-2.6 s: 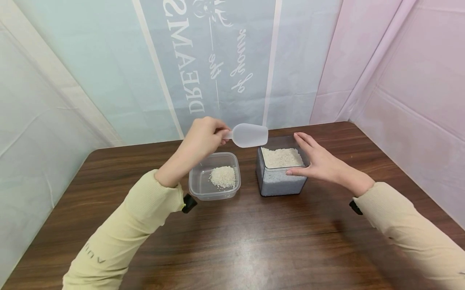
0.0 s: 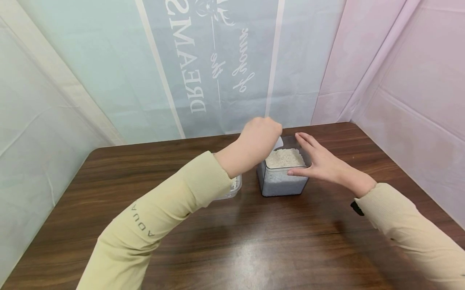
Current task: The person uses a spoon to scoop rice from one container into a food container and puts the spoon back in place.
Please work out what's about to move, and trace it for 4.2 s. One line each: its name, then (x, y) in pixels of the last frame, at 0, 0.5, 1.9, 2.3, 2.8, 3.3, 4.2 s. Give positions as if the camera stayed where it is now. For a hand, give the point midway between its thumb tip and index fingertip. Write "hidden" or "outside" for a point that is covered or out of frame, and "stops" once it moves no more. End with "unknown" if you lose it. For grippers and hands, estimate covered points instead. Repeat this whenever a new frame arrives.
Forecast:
translucent plastic scoop: (278, 143) (280, 146) (278, 154) (282, 153) (283, 155) (285, 157) (292, 158)
left hand: (276, 135) (277, 138) (277, 138) (285, 141) (288, 141) (290, 143) (287, 161)

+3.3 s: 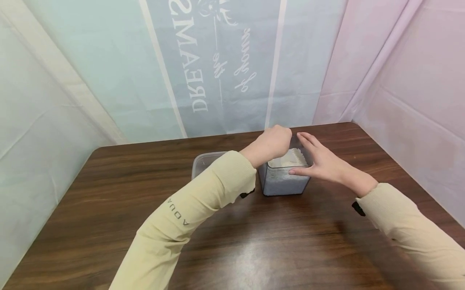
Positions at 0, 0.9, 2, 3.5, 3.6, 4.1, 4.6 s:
left hand: (292, 142) (289, 160) (283, 158) (279, 147) (279, 146) (274, 149) (273, 149)

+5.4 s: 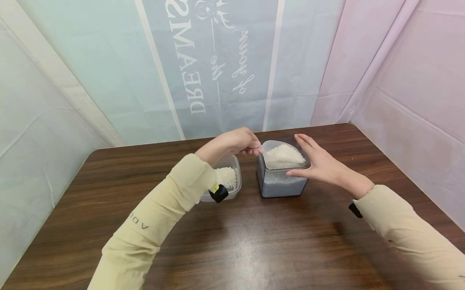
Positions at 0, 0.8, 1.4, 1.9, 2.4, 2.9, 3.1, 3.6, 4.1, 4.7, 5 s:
translucent plastic scoop: (280, 151) (277, 150) (276, 151) (273, 151) (261, 148) (250, 146) (246, 145) (237, 147) (224, 150) (214, 153) (209, 155)
left hand: (265, 149) (259, 149) (257, 150) (252, 151) (241, 149) (231, 148) (227, 148) (217, 151) (206, 154) (195, 156) (190, 158)

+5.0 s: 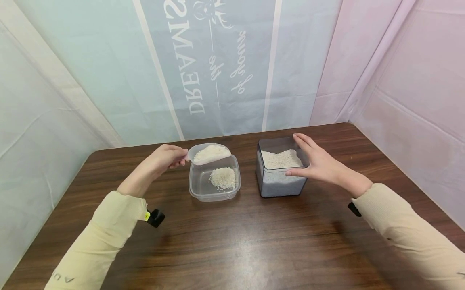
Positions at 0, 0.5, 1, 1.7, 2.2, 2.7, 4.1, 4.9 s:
translucent plastic scoop: (207, 154) (203, 159) (201, 167) (202, 172) (204, 174) stops
left hand: (188, 157) (183, 162) (182, 168) (184, 172) (187, 172) stops

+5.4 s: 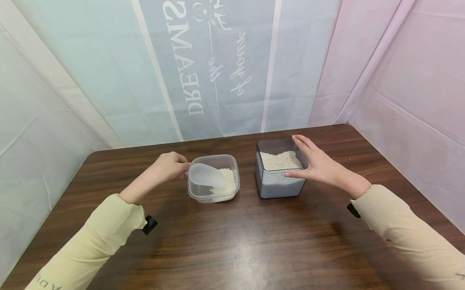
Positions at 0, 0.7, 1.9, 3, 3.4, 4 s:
translucent plastic scoop: (205, 175) (210, 163) (223, 152) (233, 142) (237, 139) (243, 137)
left hand: (189, 170) (192, 159) (204, 149) (213, 139) (216, 135) (225, 132)

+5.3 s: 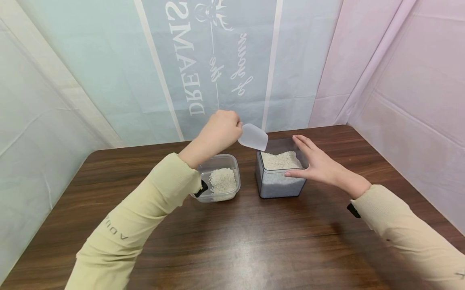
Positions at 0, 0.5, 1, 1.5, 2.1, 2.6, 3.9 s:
translucent plastic scoop: (251, 136) (256, 137) (263, 139) (269, 143) (273, 147) (275, 148) (279, 152)
left hand: (239, 127) (245, 127) (254, 130) (262, 134) (268, 137) (271, 140) (275, 148)

